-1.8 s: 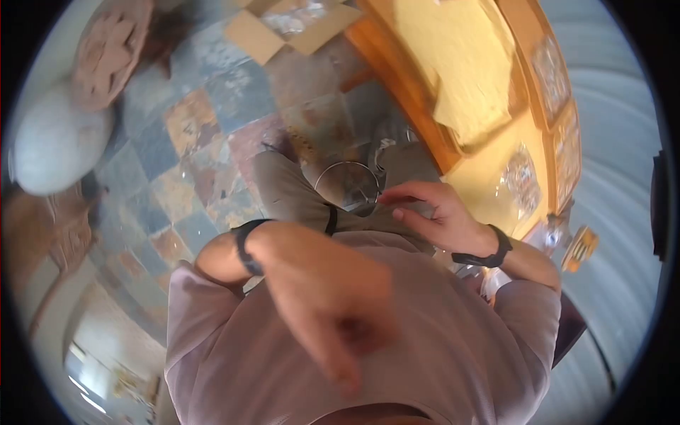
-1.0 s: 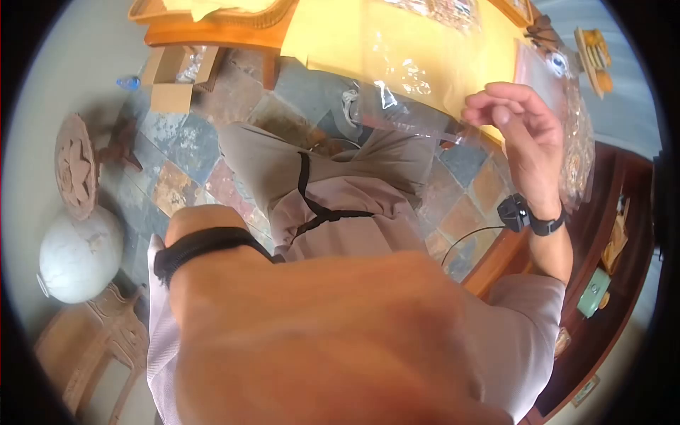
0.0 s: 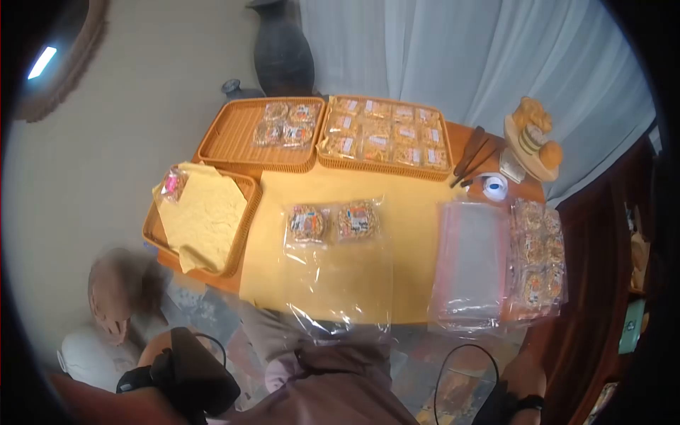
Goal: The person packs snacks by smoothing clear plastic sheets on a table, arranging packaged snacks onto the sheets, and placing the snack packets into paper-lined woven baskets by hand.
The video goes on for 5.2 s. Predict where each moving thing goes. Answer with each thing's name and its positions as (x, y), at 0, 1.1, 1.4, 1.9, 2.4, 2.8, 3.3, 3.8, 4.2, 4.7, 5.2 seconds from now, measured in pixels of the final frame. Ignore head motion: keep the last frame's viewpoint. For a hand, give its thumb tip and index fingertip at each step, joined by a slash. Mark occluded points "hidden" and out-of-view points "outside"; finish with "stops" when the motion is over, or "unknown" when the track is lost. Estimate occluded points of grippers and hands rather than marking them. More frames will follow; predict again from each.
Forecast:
left hand: outside/(52, 333) (114, 381)/(33, 256) (136, 406)/(36, 298) unknown

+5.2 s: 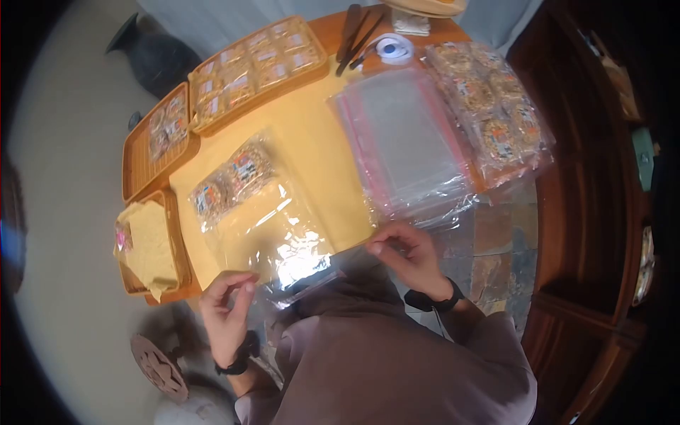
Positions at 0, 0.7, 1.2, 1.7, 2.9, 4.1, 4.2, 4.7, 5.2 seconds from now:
round wrapped nut snack: (209, 200) (209, 200) (209, 200) (209, 200) (209, 199) (182, 285) (149, 234) (172, 146) (182, 144)
left hand: (253, 286)/(253, 278) (329, 301)/(329, 291) (327, 330)/(326, 315) (439, 282)/(443, 267) (251, 215)/(215, 202) (178, 318)/(163, 295) (143, 263)/(135, 244) (162, 157)/(162, 141) (176, 152)/(178, 141)
right hand: (372, 251)/(372, 247) (389, 257)/(393, 251) (420, 253)/(421, 248) (499, 232)/(500, 228) (295, 242)/(289, 194) (290, 250)/(281, 204) (290, 247)/(282, 203) (290, 239)/(285, 204) (290, 239)/(285, 208)

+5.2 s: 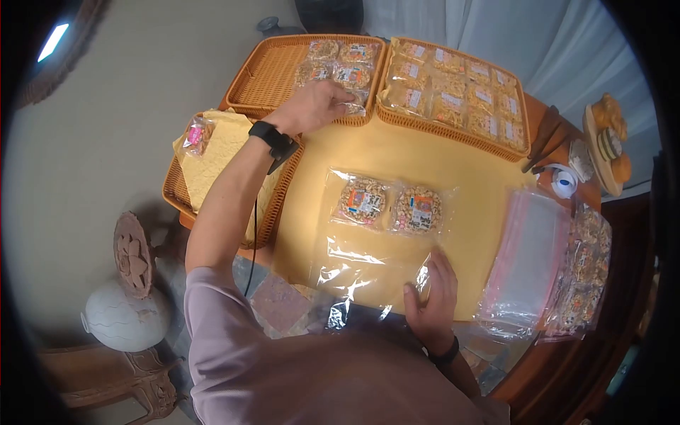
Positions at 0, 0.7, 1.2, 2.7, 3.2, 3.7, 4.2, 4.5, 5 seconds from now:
left hand: (343, 108)/(349, 96) (337, 89)/(327, 76) (337, 79)/(345, 73) (364, 85)/(340, 83) (355, 95)/(335, 84) (349, 87)/(339, 81) (359, 91)/(338, 69) (378, 85)/(343, 72) (368, 79)/(358, 50)

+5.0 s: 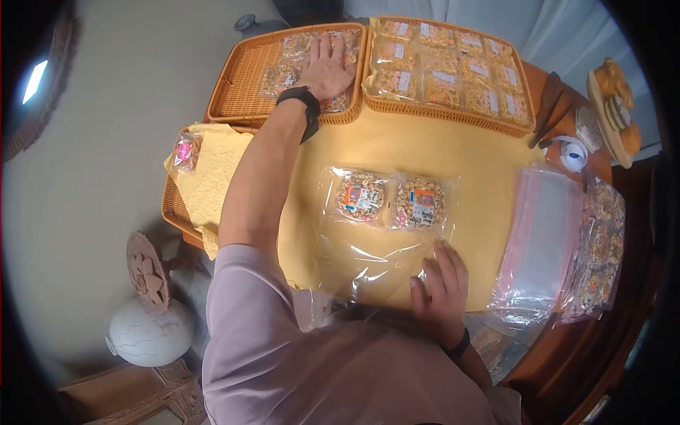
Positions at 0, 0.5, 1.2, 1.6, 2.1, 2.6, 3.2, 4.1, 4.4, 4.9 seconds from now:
round wrapped nut snack: (279, 82) (279, 82) (279, 82) (279, 82) (279, 82) (289, 84) (305, 81) (302, 74) (299, 74) (292, 74)
left hand: (351, 66)/(336, 37) (347, 76)/(335, 44) (356, 70)/(337, 48) (349, 59)/(335, 47) (333, 57)/(326, 50) (287, 63)/(276, 50) (302, 64)/(290, 47) (306, 87)/(293, 59) (302, 86)/(286, 56) (330, 115)/(324, 97)

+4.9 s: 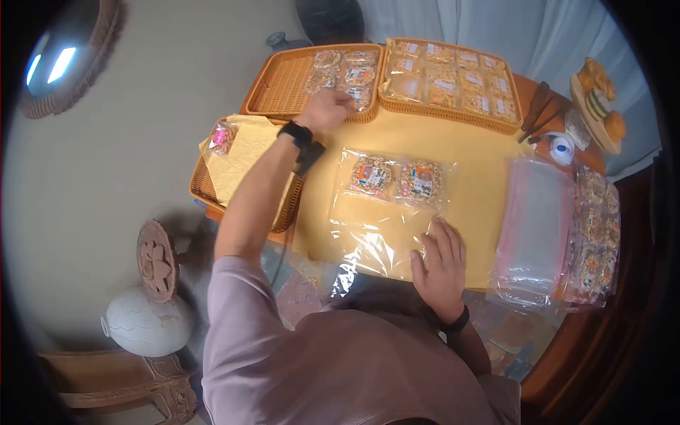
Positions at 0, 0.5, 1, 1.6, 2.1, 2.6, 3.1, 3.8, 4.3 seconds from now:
round wrapped nut snack: (371, 175) (371, 175) (371, 175) (365, 186) (379, 260) (326, 183) (315, 75) (319, 100) (314, 103)
left hand: (352, 111)/(347, 99) (359, 123)/(359, 113) (371, 310)/(379, 283) (399, 217)/(374, 185) (399, 283)/(389, 257) (320, 229)/(300, 156) (282, 92)/(275, 78) (319, 82)/(309, 90) (310, 84)/(307, 88)
right hand: (418, 253)/(427, 238) (418, 255)/(428, 238) (417, 261)/(435, 230) (367, 183)/(385, 145) (366, 175)/(388, 144) (318, 144)/(316, 147) (320, 68)/(320, 56) (321, 92)/(326, 92) (322, 94)/(329, 94)

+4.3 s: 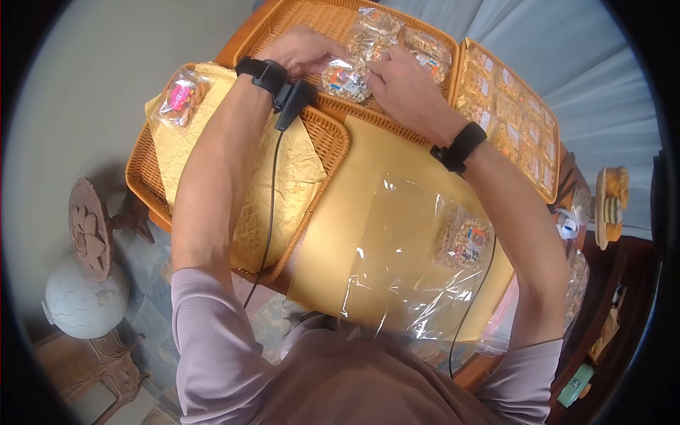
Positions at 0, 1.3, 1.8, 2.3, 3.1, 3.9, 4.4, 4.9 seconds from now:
round wrapped nut snack: (346, 80) (353, 84) (365, 87) stops
left hand: (351, 50)/(341, 53) (351, 66)/(347, 64) (365, 78)/(353, 67) (380, 40)/(360, 24) (412, 77)/(382, 19) (417, 77)/(418, 40) (393, 43)/(390, 26) (401, 65)/(401, 37)
right hand: (371, 76)/(376, 77) (349, 46)/(361, 18) (357, 43)/(364, 18) (400, 7)/outside (424, 66)/(422, 56) (398, 98)/(424, 40) (394, 96)/(421, 43) (392, 95)/(421, 44)

